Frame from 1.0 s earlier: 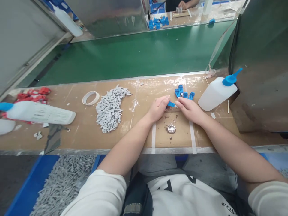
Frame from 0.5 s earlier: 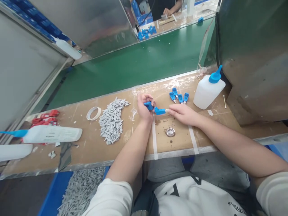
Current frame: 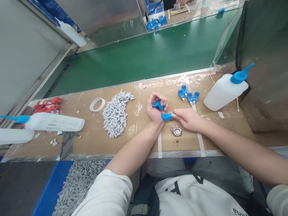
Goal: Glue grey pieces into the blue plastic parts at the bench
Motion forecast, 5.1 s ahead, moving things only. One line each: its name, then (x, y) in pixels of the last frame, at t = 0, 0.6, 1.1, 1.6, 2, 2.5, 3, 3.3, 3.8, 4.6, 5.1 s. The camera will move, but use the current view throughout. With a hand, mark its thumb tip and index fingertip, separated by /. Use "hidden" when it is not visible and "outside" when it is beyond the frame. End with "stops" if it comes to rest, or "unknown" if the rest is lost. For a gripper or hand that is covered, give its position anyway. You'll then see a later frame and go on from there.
blue plastic part: (167, 116) (175, 100) hidden hidden hidden hidden hidden hidden hidden hidden hidden
small grey piece: (174, 116) (180, 102) hidden hidden hidden hidden hidden hidden hidden hidden hidden
blue plastic part: (158, 105) hidden hidden hidden (165, 99) (168, 96) (168, 96) (174, 100) (174, 103) (178, 100) hidden
small grey piece: hidden hidden hidden hidden (184, 123) (179, 130) (178, 128) (183, 103) (180, 103) (183, 103) hidden
right hand: (173, 116)/(178, 120) (180, 104)/(186, 110) (127, 100)/(131, 99) (125, 91)/(129, 87) (180, 127)/(189, 123) (183, 132)/(182, 130) (179, 127)/(182, 127) (184, 103)/(186, 103) (180, 106)/(183, 110) (182, 104)/(187, 109) (127, 104)/(135, 106)

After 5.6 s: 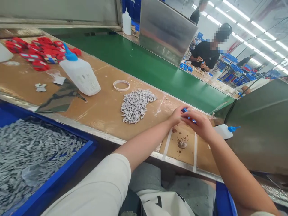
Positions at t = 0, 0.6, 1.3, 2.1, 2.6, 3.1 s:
blue plastic part: hidden (189, 119) (188, 121) (179, 125) (184, 121) (186, 119)
small grey piece: hidden (186, 144) (191, 122) (184, 125) (187, 124) (187, 124)
right hand: (181, 118)/(178, 118) (194, 145)/(185, 146) (192, 124)/(188, 123) (183, 125)/(187, 130) (186, 124)/(188, 129) (212, 129)/(218, 128)

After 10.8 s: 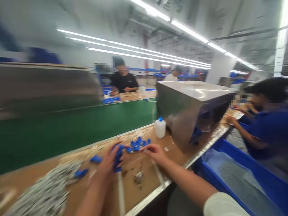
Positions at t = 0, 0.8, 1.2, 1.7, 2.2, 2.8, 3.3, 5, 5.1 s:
handful of blue plastic parts: hidden (124, 155) (128, 155) (131, 158) (132, 160) (113, 162) (115, 162) (118, 165) (118, 162)
blue plastic part: hidden hidden hidden (136, 154) (137, 155) (124, 170) (124, 170) hidden hidden
small grey piece: (143, 149) (139, 170) (138, 176) (143, 150) (140, 153) (130, 166) (131, 166) hidden hidden
right hand: (142, 154)/(142, 153) (142, 169)/(140, 171) (140, 174)/(138, 177) (144, 151)/(144, 152) (140, 154)/(140, 156) (130, 166)/(136, 169) (130, 167)/(135, 170) (99, 171)/(103, 170) (109, 167)/(113, 165)

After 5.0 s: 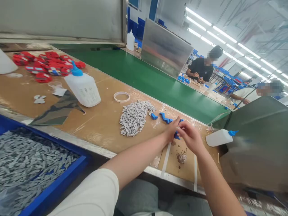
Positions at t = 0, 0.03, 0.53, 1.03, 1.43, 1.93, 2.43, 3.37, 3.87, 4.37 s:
handful of blue plastic parts: (177, 133) (178, 131) (179, 135) (181, 139) (179, 139) (177, 142) (175, 145) (176, 143) hidden hidden
blue plastic part: hidden hidden hidden hidden (188, 133) (188, 134) (186, 133) (196, 136) hidden hidden
small grey piece: (183, 130) (183, 130) (189, 158) (194, 152) (196, 136) (191, 136) hidden hidden hidden hidden
left hand: (182, 115)/(182, 125) (182, 115)/(182, 125) (190, 126)/(188, 126) (191, 126)/(187, 138) (191, 127)/(185, 137) (190, 129)/(183, 138) (187, 127)/(183, 137) (192, 131)/(188, 133) unknown
right hand: (176, 128)/(175, 129) (183, 132)/(182, 133) (192, 159)/(190, 160) (196, 152)/(196, 153) (197, 136)/(196, 138) (192, 138)/(191, 142) (192, 137)/(189, 139) (198, 133)/(201, 140) (145, 129)/(143, 130) (171, 131)/(171, 128)

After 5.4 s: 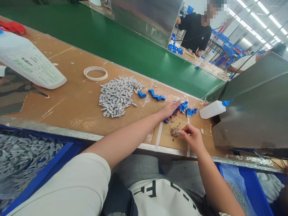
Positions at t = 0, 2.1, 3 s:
handful of blue plastic parts: (170, 117) (168, 123) (166, 123)
small grey piece: (177, 133) hidden (180, 114)
left hand: (182, 99)/(180, 111) (184, 110)/(178, 117) (183, 108)/(175, 116)
right hand: (178, 131)/(183, 135) (182, 119)/(180, 120) (181, 118)/(180, 121)

